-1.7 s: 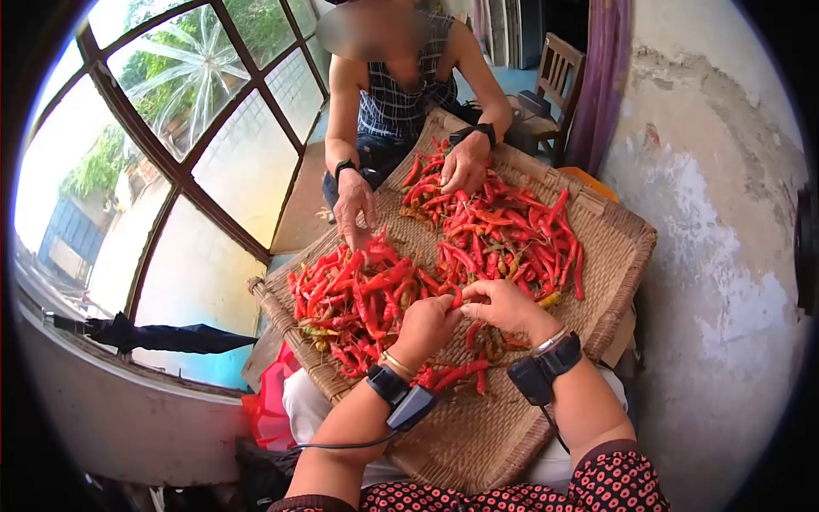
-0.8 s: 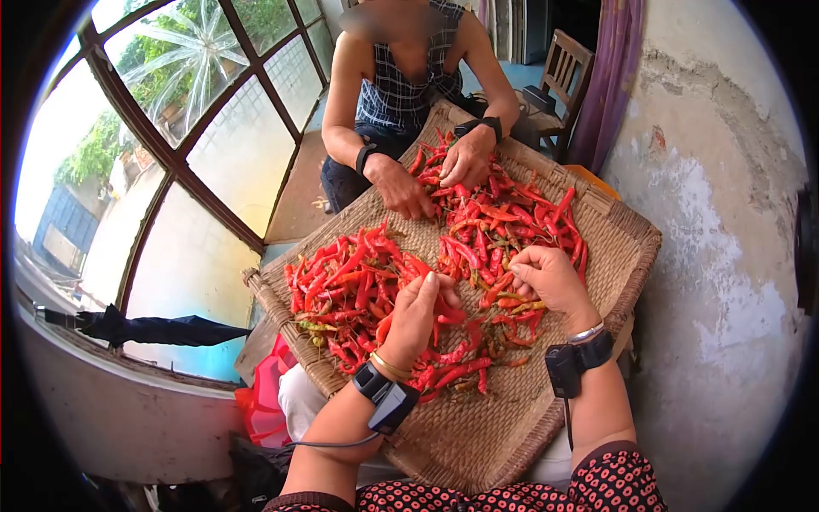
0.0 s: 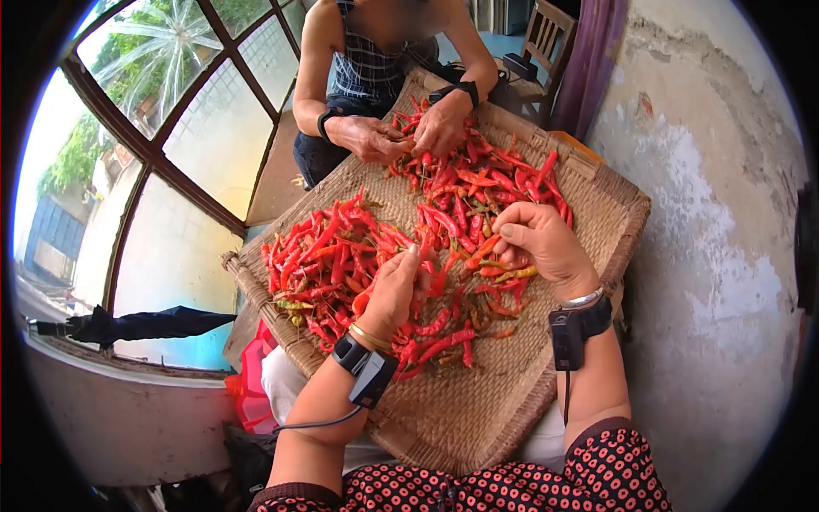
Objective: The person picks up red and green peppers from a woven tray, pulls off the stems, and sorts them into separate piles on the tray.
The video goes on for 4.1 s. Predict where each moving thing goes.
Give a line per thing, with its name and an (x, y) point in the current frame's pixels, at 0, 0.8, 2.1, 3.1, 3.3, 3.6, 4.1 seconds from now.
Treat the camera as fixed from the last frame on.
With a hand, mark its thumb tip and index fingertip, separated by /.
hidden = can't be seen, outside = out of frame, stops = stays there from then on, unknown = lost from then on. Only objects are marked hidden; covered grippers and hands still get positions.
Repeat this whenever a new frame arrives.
orange-red pepper: (482, 252) (490, 280) hidden hidden hidden hidden hidden
slender red pepper: hidden hidden hidden (467, 279) (484, 286) (459, 194) hidden
left hand: (413, 245)/(434, 257) (431, 260)/(436, 248) (456, 300)/(460, 274) (450, 274)/(457, 263) (445, 271)/(453, 259) (435, 263)/(443, 250) (450, 271)/(456, 263)
right hand: (498, 230)/(494, 234) (523, 240)/(511, 244) (486, 215)/(477, 209) (470, 252)/(467, 251) (475, 262)/(475, 262) (494, 204)/(495, 187) (469, 239)/(474, 254)

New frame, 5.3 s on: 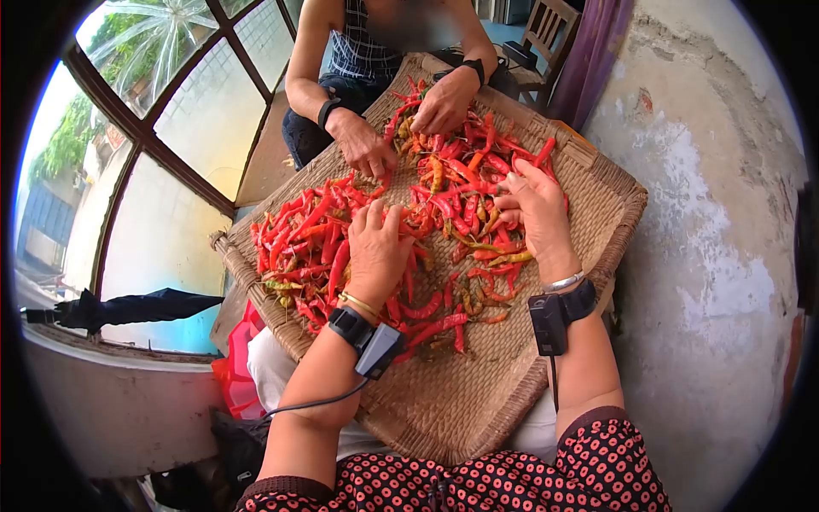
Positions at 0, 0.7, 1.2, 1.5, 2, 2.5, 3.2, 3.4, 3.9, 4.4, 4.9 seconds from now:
curved red pepper: hidden (451, 248) (462, 216) hidden hidden hidden hidden hidden hidden hidden hidden
plump red pepper: hidden hidden hidden hidden (429, 258) (457, 201) hidden hidden hidden hidden hidden
long orange-red pepper: hidden hidden hidden hidden hidden hidden (443, 281) (440, 284) (447, 280) (450, 257) (476, 165)
left hand: (407, 235)/(399, 205) (446, 259)/(442, 250) (446, 282)/(441, 273) (433, 262)/(423, 250) (429, 272)/(426, 253) (441, 279)/(440, 272) (430, 263)/(426, 248) (434, 263)/(435, 249) (438, 252)/(441, 245) (435, 242)/(441, 235) (424, 252)/(416, 232)
right hand: (515, 172)/(508, 165) (449, 255)/(449, 245) (491, 208)/(487, 202) (485, 194)/(492, 172) (437, 271)/(437, 258) (483, 196)/(477, 181) (447, 263)/(448, 249) (442, 265)/(443, 247) (441, 254)/(435, 242) (455, 257)/(443, 247) (486, 193)/(486, 170)

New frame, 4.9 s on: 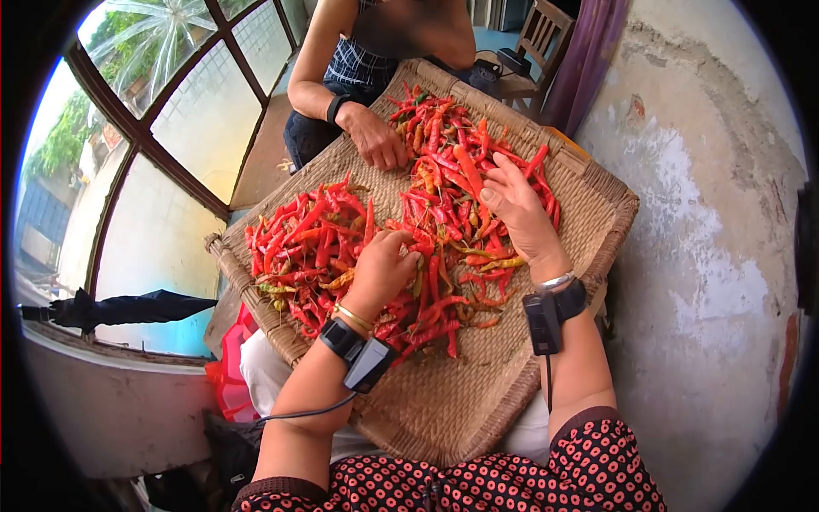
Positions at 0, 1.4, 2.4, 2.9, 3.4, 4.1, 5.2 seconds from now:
long curved red pepper: hidden hidden hidden (438, 267) (452, 289) (477, 188) (492, 188)
left hand: (416, 256)/(409, 236) (416, 261)/(408, 247) (429, 266)/(422, 259) (441, 286)/(430, 266) (445, 263)/(448, 257) (418, 246)/(419, 237) (403, 235)/(409, 226)
right hand: (478, 198)/(478, 176) (455, 224)/(452, 228) (466, 216)/(462, 210) (440, 268)/(444, 255) (441, 258)/(446, 256) (496, 194)/(491, 202) (427, 266)/(424, 252)

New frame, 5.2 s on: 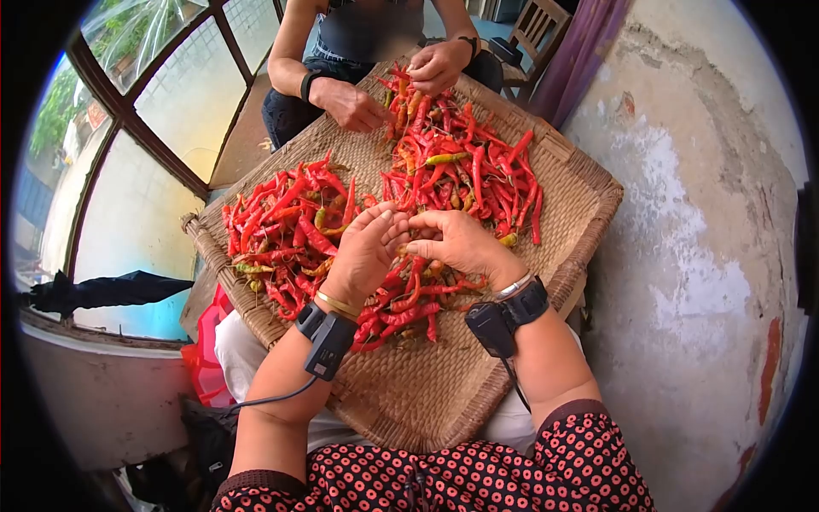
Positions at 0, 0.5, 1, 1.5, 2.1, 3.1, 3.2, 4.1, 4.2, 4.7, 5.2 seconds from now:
small orange pepper: hidden (430, 235) (445, 215) hidden hidden hidden hidden hidden hidden hidden hidden
bent red pepper: hidden hidden hidden hidden (427, 248) (452, 161) (438, 157) hidden hidden hidden hidden
long red pepper: hidden hidden hidden hidden hidden hidden hidden (403, 243) (399, 264) (426, 214) (389, 200)
left hand: (385, 214)/(390, 205) (409, 235)/(410, 231) (437, 245)/(420, 211) (429, 269)/(412, 256) (418, 262)/(414, 248) (420, 264)/(404, 258) (424, 277)/(405, 271) (384, 219)/(387, 217) (379, 220)/(381, 218) (381, 226)/(384, 221) (397, 293)/(391, 273)
right hand: (408, 247)/(405, 232) (436, 219)/(438, 220) (439, 219)/(435, 227) (478, 159)/(480, 149) (445, 234)/(447, 231) (480, 167)/(473, 156) (478, 172)/(474, 162) (413, 261)/(404, 256) (410, 276)/(403, 265) (423, 242)/(424, 241) (421, 256)/(420, 238)

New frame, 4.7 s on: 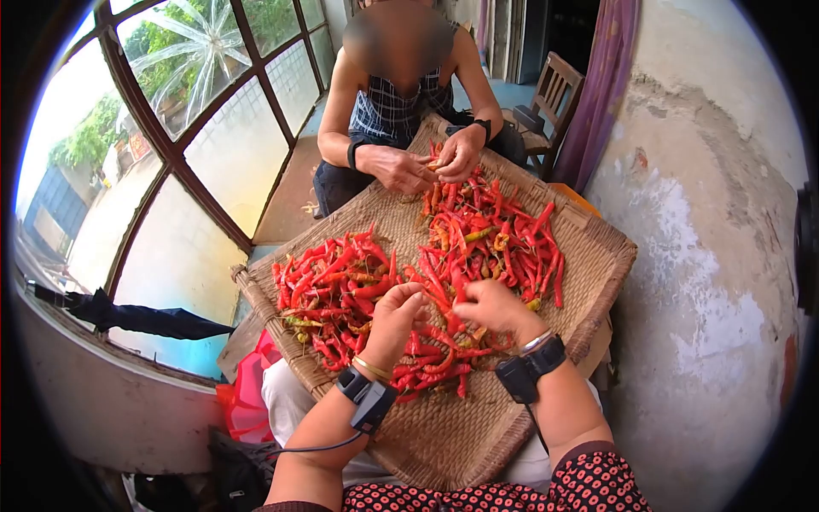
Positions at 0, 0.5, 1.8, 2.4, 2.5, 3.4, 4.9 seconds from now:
long red pepper: (458, 284) (427, 272) (427, 272) (427, 272) (427, 272) hidden hidden
left hand: (420, 293)/(423, 289) (432, 352)/(427, 334) (441, 327)/(439, 321) (447, 325)/(446, 310) (450, 335)/(449, 325) (443, 346)/(436, 334) (448, 341)/(444, 337)
right hand: (456, 308)/(457, 307) (454, 320)/(453, 304) (454, 335)/(447, 321) (461, 312)/(452, 309) (462, 306)/(455, 304) (464, 314)/(464, 304) (508, 244)/(501, 240)

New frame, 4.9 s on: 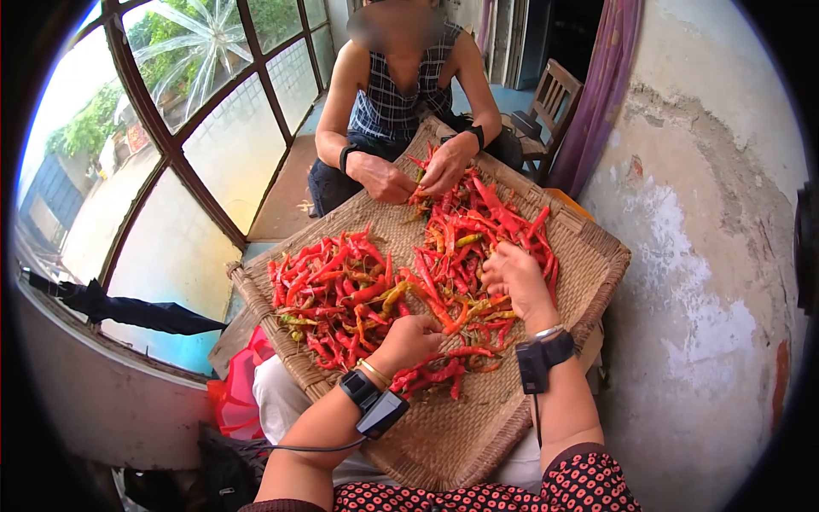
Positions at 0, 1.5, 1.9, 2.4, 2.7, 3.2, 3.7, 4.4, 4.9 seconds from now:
short orange-red pepper: hidden (497, 268) (544, 239) (525, 245) (512, 256) hidden hidden hidden hidden
tapered red pepper: hidden hidden (437, 304) (470, 244) hidden hidden hidden hidden hidden
left hand: (443, 341)/(439, 337) (467, 358)/(460, 351) (454, 263)/(451, 274) (461, 258)/(454, 266) (461, 238)/(458, 231) (435, 362)/(420, 357) (438, 328)/(432, 327) (410, 337)/(417, 331) (429, 317)/(432, 306)
right hand: (504, 246)/(496, 242) (493, 271)/(498, 274) (535, 237)/(530, 242) (520, 244)/(519, 252) (509, 255)/(511, 260) (500, 254)/(500, 244) (451, 311)/(453, 300) (506, 243)/(505, 232) (441, 326)/(436, 307)

